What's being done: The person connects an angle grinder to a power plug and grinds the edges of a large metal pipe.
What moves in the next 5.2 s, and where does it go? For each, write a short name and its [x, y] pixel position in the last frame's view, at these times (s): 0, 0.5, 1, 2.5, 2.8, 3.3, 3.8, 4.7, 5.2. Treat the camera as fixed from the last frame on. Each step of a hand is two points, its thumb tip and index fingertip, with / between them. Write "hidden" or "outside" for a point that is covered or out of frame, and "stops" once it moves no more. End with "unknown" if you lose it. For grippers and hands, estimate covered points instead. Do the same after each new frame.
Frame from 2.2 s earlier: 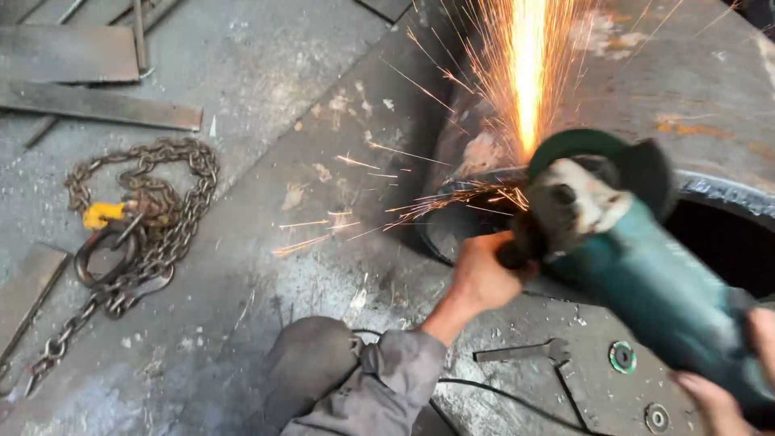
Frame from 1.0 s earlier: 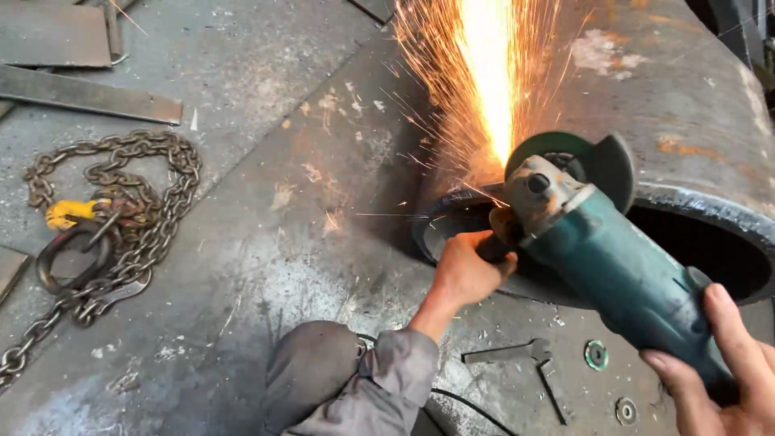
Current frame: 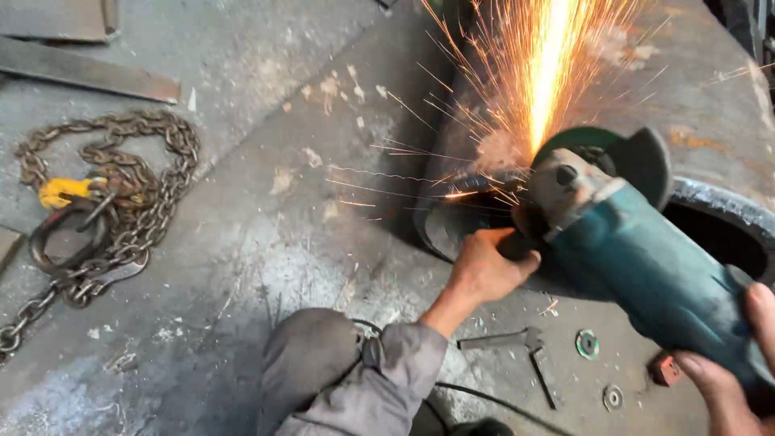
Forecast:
green angle grinder: [632, 251] [578, 241] [570, 242] [564, 227] [567, 233] [585, 244] [625, 249] [691, 269] [722, 268]
left hand: [531, 254]/[521, 247] [514, 249]/[504, 247] [508, 247]/[498, 251] [506, 243]/[502, 242] [508, 239]/[498, 238] [513, 241]/[505, 228] [529, 241]/[520, 235] [559, 245]/[550, 238] [588, 252]/[573, 245]
right hand: [671, 346]/[743, 296] [641, 330]/[694, 266] [627, 317]/[669, 250] [621, 316]/[659, 244] [628, 321]/[672, 259] [636, 333]/[689, 280] [659, 347]/[725, 300] [705, 360]/outside [742, 370]/outside

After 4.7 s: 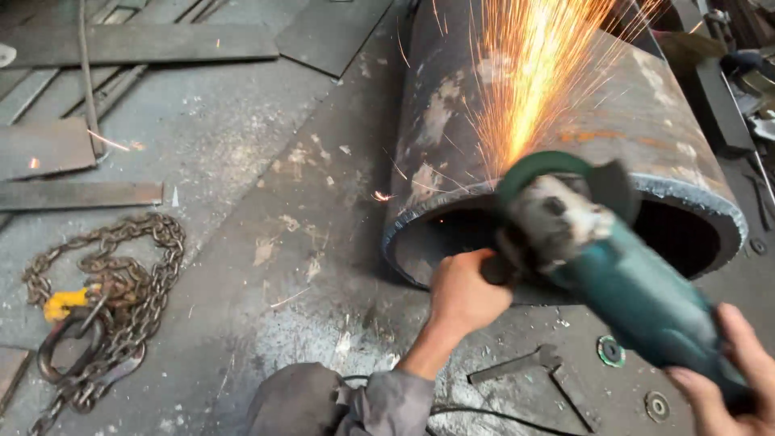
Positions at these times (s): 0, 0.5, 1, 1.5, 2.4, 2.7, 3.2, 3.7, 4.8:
green angle grinder: [620, 276] [646, 271] [651, 268] [585, 266] [592, 264] [591, 259] [573, 257] [552, 256] [580, 255]
left hand: [505, 271]/[498, 265] [528, 274]/[517, 270] [548, 272]/[530, 263] [510, 267]/[502, 256] [498, 267]/[484, 266] [504, 266]/[494, 263] [487, 265]/[478, 261] [480, 266]/[472, 260] [491, 263]/[485, 255]
right hand: [655, 360]/[713, 308] [690, 364]/[754, 311] [693, 365]/[757, 313] [642, 358]/[692, 294] [632, 347]/[677, 285] [637, 344]/[685, 286] [617, 344]/[667, 288] [600, 346]/[647, 288] [626, 337]/[672, 286]

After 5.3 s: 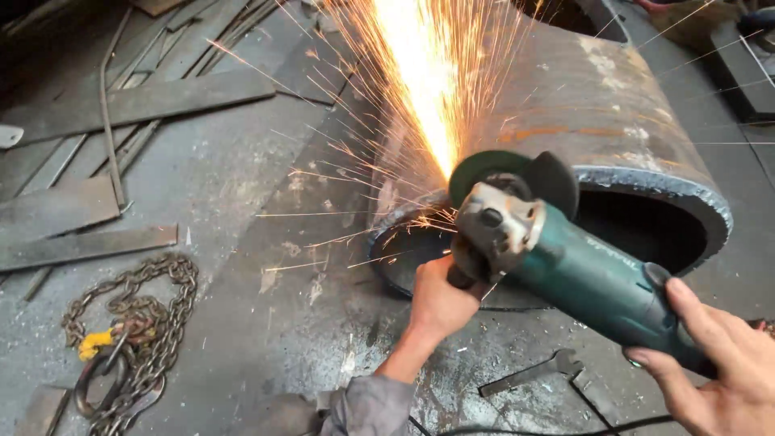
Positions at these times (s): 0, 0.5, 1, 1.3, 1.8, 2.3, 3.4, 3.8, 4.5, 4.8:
green angle grinder: [569, 260] [603, 256] [640, 262] [639, 258] [651, 254] [665, 258] [631, 253] [605, 255] [573, 271] [559, 269]
left hand: [495, 273]/[485, 270] [515, 272]/[504, 270] [526, 284]/[512, 272] [547, 284]/[531, 278] [549, 279]/[535, 270] [559, 278]/[534, 270] [520, 262]/[502, 269] [498, 264]/[488, 281] [490, 277]/[480, 279] [481, 278]/[474, 278]
right hand: [652, 357]/[692, 292] [673, 350]/[720, 289] [693, 357]/[745, 294] [706, 348]/[757, 282] [717, 340]/[766, 274] [707, 346]/[758, 288] [683, 351]/[743, 285] [660, 354]/[713, 280] [642, 369]/[687, 300] [626, 350]/[665, 291]

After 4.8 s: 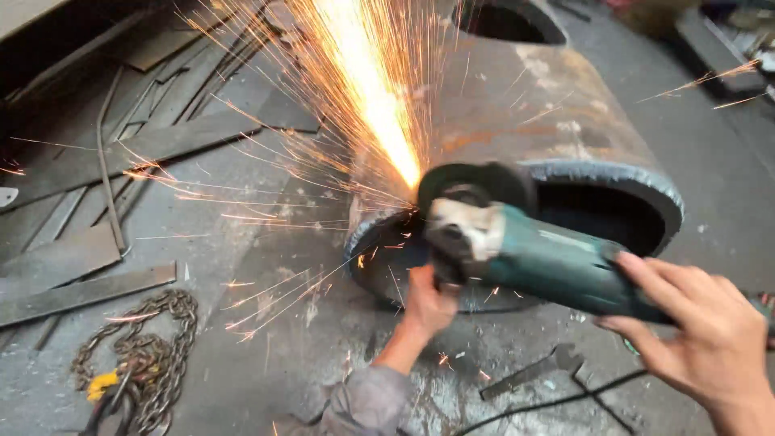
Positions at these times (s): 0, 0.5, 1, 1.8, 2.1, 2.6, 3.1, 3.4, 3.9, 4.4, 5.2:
green angle grinder: [535, 252] [513, 248] [495, 249] [524, 238] [681, 245] [680, 241] [648, 238] [670, 227] [641, 234] [710, 234] [674, 226]
left hand: [463, 272]/[461, 273] [441, 267]/[445, 263] [412, 258]/[430, 251] [460, 259]/[462, 242] [568, 256]/[547, 252] [577, 242]/[541, 239] [560, 245]/[535, 236] [577, 242]/[555, 242] [563, 248]/[551, 264] [592, 241]/[572, 268] [575, 241]/[556, 259]
right hand: [612, 321]/[636, 258] [579, 301]/[593, 239] [560, 289]/[560, 226] [590, 294]/[606, 227] [737, 326]/outside [752, 322]/outside [733, 333]/outside [753, 318]/outside [728, 315]/[755, 247] outside [749, 320]/outside

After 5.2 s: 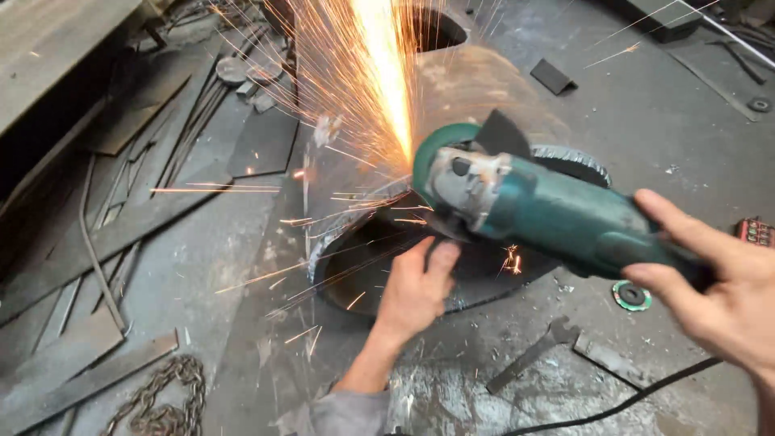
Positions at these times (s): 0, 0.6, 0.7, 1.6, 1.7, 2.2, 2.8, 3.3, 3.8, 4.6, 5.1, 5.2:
green angle grinder: [542, 210] [537, 223] [521, 214] [527, 210] [534, 217] [493, 224] [519, 224] [545, 211] [538, 225] [515, 237] [534, 226] [579, 209]
left hand: [457, 246]/[459, 263] [446, 259]/[447, 269] [443, 257]/[445, 265] [436, 256]/[434, 252] [440, 253]/[429, 250] [421, 263]/[417, 247] [433, 269]/[422, 260] [454, 257]/[444, 245] [464, 263]/[454, 247] [448, 276]/[441, 269] [468, 261]/[461, 253] [502, 248]/[488, 237]
right hand: [636, 274]/[654, 204] [608, 272]/[619, 203] [609, 276]/[622, 209] [606, 270]/[621, 209] [610, 265]/[625, 206] [587, 278]/[599, 216] [587, 266]/[598, 204] [609, 266]/[629, 207] [599, 279]/[621, 217] [578, 288]/[592, 227] [607, 278]/[623, 216] [642, 266]/[661, 207]

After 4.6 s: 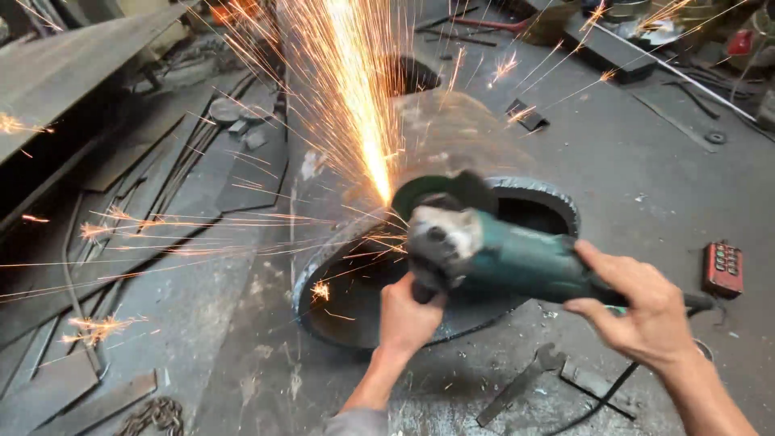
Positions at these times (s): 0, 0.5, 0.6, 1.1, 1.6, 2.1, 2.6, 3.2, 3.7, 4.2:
green angle grinder: [506, 254] [525, 245] [567, 229] [585, 205] [594, 203] [550, 207] [556, 214] [594, 212] [574, 220] [536, 225]
left hand: [441, 290]/[434, 283] [460, 276]/[454, 268] [493, 265]/[480, 254] [515, 244]/[490, 239] [522, 239]/[498, 227] [496, 248]/[484, 254] [499, 249]/[487, 256] [522, 250]/[493, 242] [506, 258]/[491, 249] [480, 260]/[475, 255]
right hand: [566, 307]/[579, 248] [593, 297]/[609, 238] [627, 286]/[646, 230] [645, 259]/[657, 200] [663, 260]/[679, 198] [637, 270]/[651, 210] [628, 271]/[640, 216] [659, 269]/[668, 213] [645, 277]/[662, 219] [622, 289]/[641, 228]

